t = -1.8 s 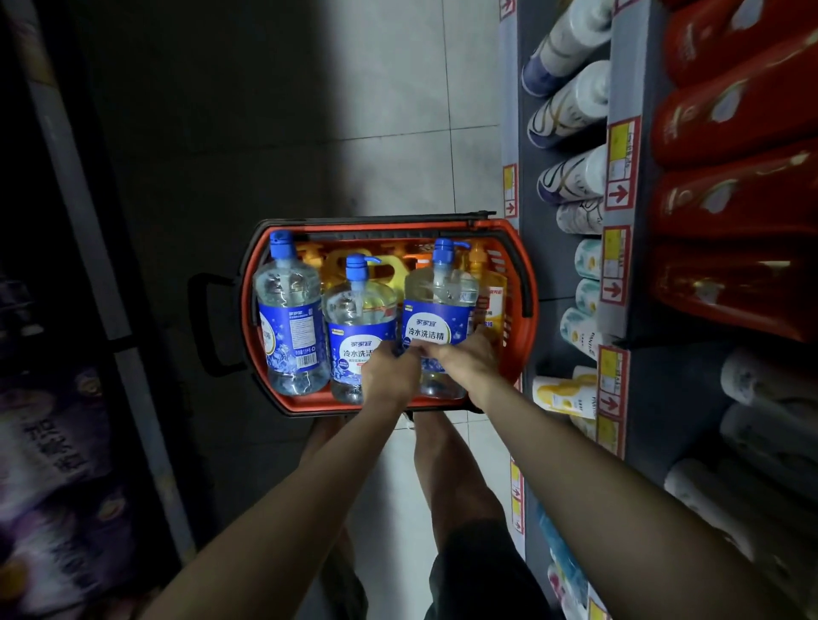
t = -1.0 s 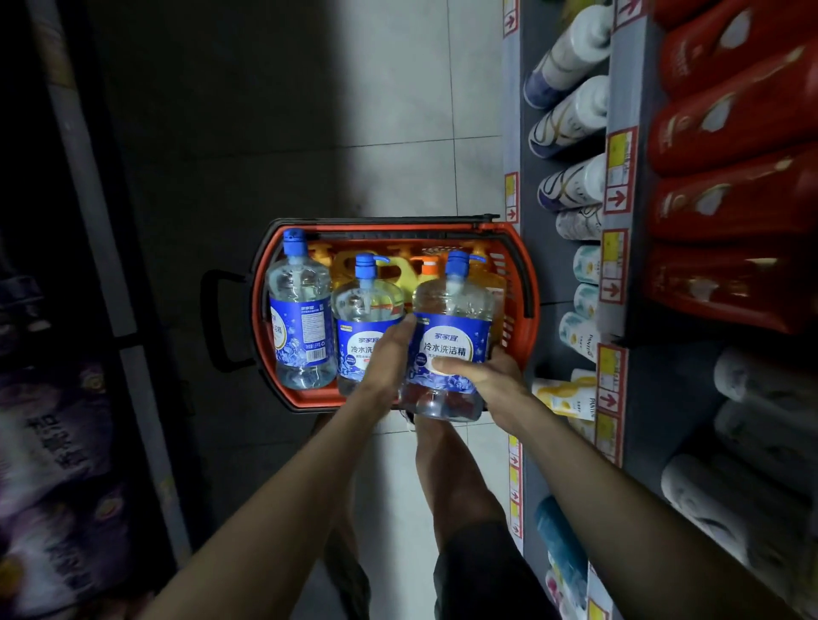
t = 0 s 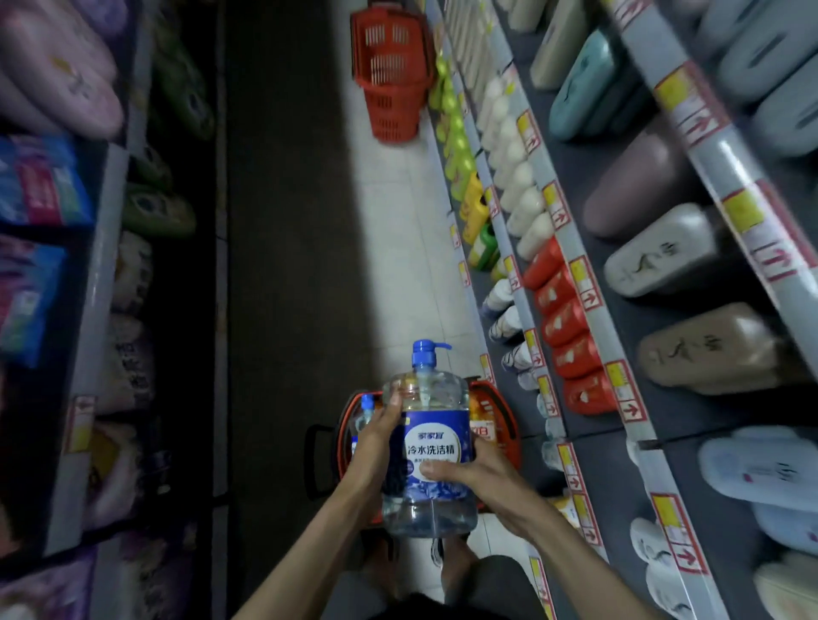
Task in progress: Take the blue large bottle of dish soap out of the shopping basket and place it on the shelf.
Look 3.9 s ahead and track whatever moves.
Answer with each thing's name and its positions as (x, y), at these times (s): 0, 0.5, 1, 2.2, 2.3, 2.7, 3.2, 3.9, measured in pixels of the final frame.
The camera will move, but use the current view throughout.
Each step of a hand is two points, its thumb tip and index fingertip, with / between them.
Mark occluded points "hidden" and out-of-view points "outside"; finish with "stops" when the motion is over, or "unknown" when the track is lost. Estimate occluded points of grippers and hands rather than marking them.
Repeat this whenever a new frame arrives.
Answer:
large blue-label dish soap pump bottle: (429, 447) (359, 425) (260, 377) hidden hidden hidden hidden hidden
left hand: (406, 395)/(433, 415) (332, 378)/(350, 384) (171, 321)/(224, 320) unknown
right hand: (416, 472)/(427, 442) (347, 462)/(358, 423) (264, 414)/(251, 364) unknown

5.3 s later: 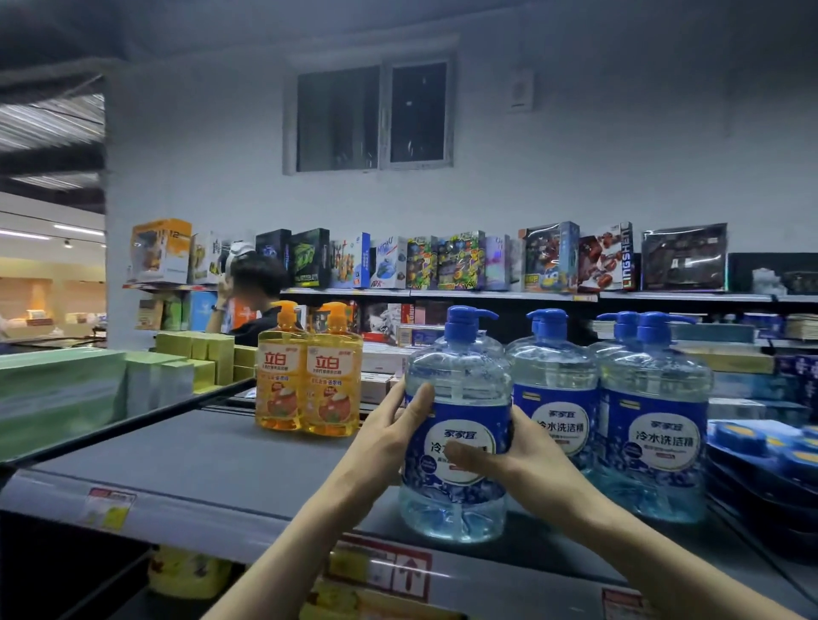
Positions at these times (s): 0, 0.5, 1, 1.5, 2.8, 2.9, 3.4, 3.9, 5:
large blue-label dish soap pump bottle: (456, 435) (457, 429) (459, 407) (457, 402) (575, 452) (575, 452) hidden hidden hidden
left hand: (435, 389)/(441, 375) (456, 458)/(442, 413) (456, 431)/(443, 399) (453, 429)/(440, 405) outside outside unknown
right hand: (441, 450)/(453, 402) (457, 465)/(508, 463) (479, 440)/(498, 440) (481, 440)/(500, 445) outside outside unknown

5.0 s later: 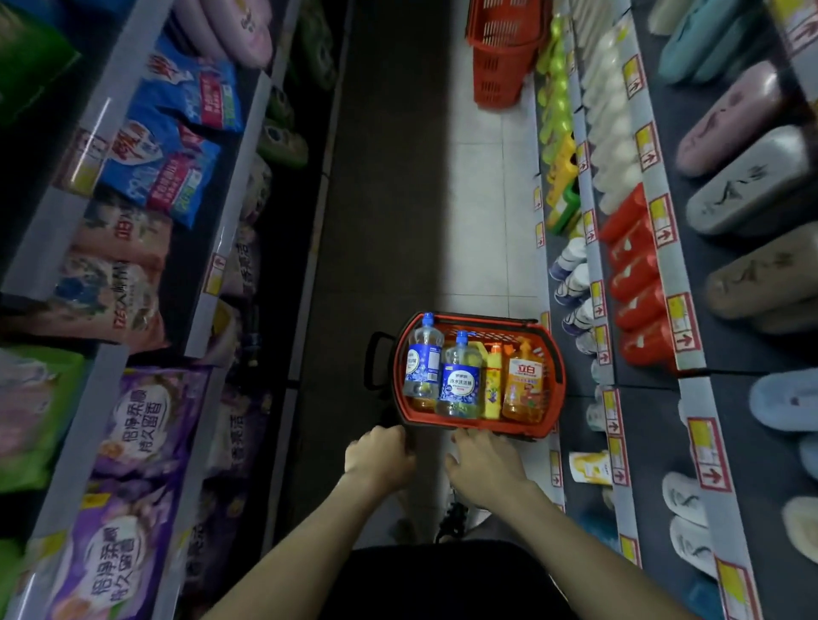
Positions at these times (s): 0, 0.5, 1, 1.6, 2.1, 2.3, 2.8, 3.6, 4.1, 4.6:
large blue-label dish soap pump bottle: (423, 362) (423, 362) (423, 362) (424, 356) (422, 351) (423, 353) (420, 365) (442, 333) (444, 280) (415, 129)
left hand: (413, 452)/(406, 450) (397, 378)/(397, 380) (414, 371)/(409, 371) (401, 367)/(410, 357) (401, 358)/(414, 349) (402, 361)/(413, 352) (410, 353)/(410, 360) (444, 313)/(439, 321) (443, 240)/(440, 247) (409, 80)/(406, 71)
right hand: (446, 451)/(458, 438) (432, 362)/(444, 362) (434, 372)/(443, 373) (409, 364)/(436, 366) (406, 368)/(440, 366) (409, 369)/(440, 367) (405, 367)/(421, 375) (443, 349)/(444, 339) (437, 294)/(442, 282) (379, 123)/(424, 102)

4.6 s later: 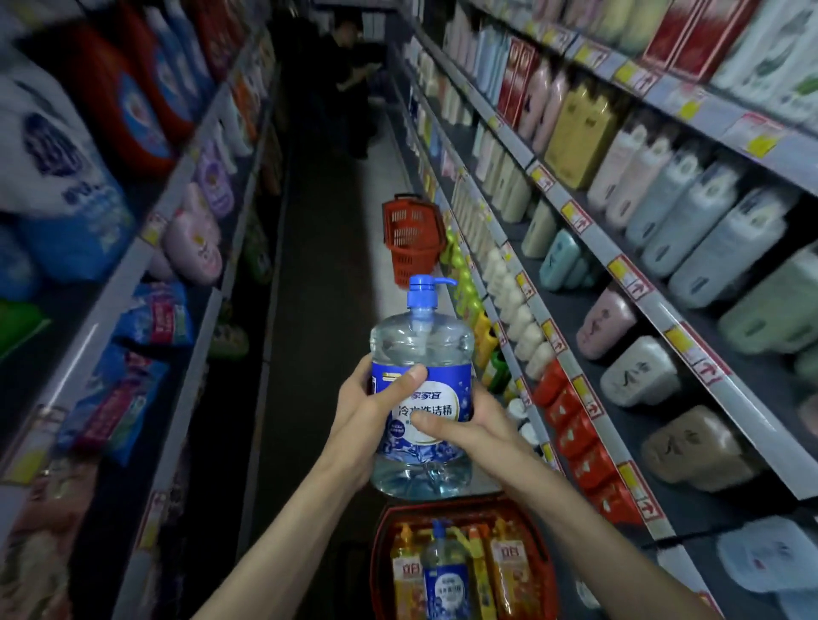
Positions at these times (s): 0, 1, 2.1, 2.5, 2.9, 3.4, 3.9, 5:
large blue-label dish soap pump bottle: (422, 399) (252, 600) hidden hidden hidden hidden hidden hidden
left hand: (424, 378)/(412, 361) outside/(116, 586) unknown
right hand: (409, 419)/(426, 377) outside/(206, 541) unknown

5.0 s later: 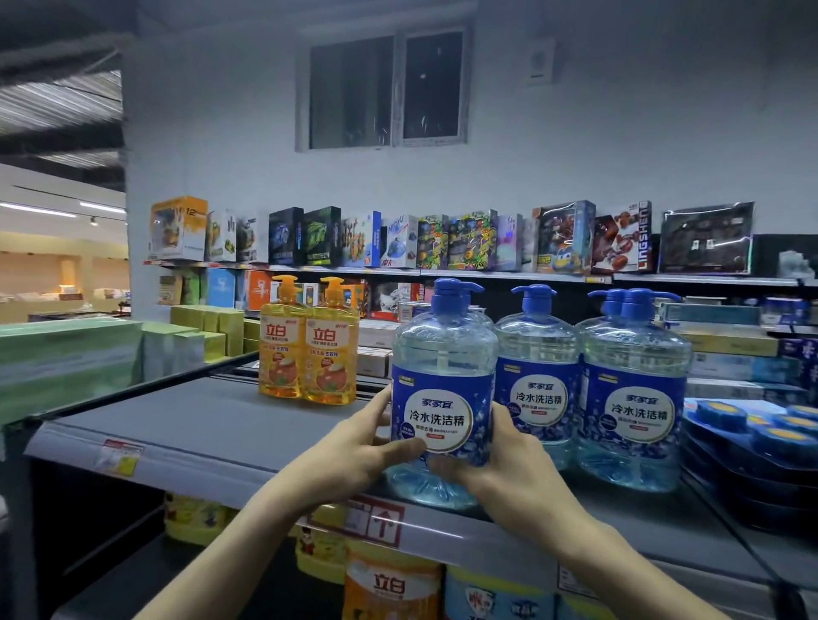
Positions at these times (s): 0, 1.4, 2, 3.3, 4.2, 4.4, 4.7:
left hand: (429, 438)/(419, 378) (444, 486)/(426, 444) outside unknown
right hand: (428, 463)/(459, 409) (492, 487)/(494, 461) outside unknown

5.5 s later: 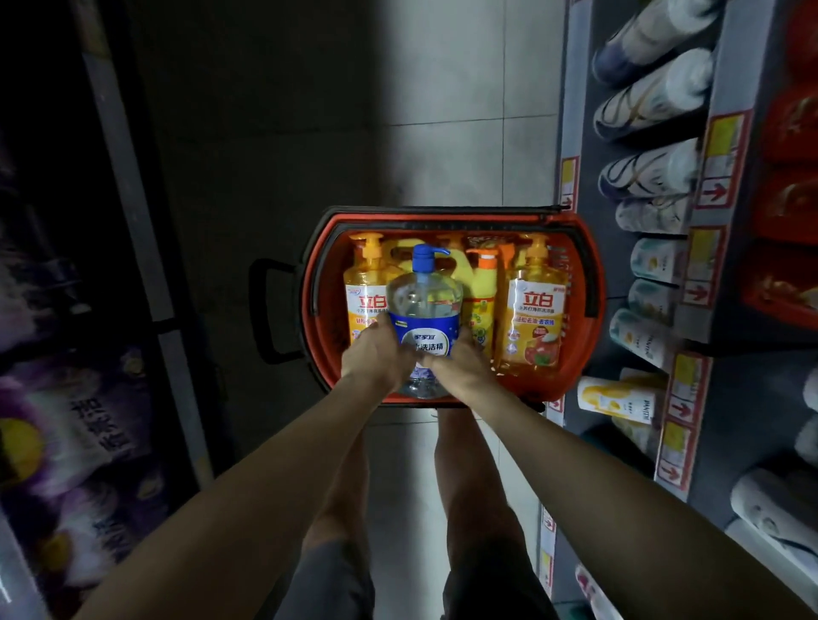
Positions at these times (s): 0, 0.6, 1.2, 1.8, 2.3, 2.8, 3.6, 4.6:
large blue-label dish soap pump bottle: (424, 326) (424, 329) (431, 357) hidden hidden hidden hidden hidden
right hand: (414, 355)/(449, 330) (410, 358)/(438, 324) (396, 393)/(453, 329) unknown

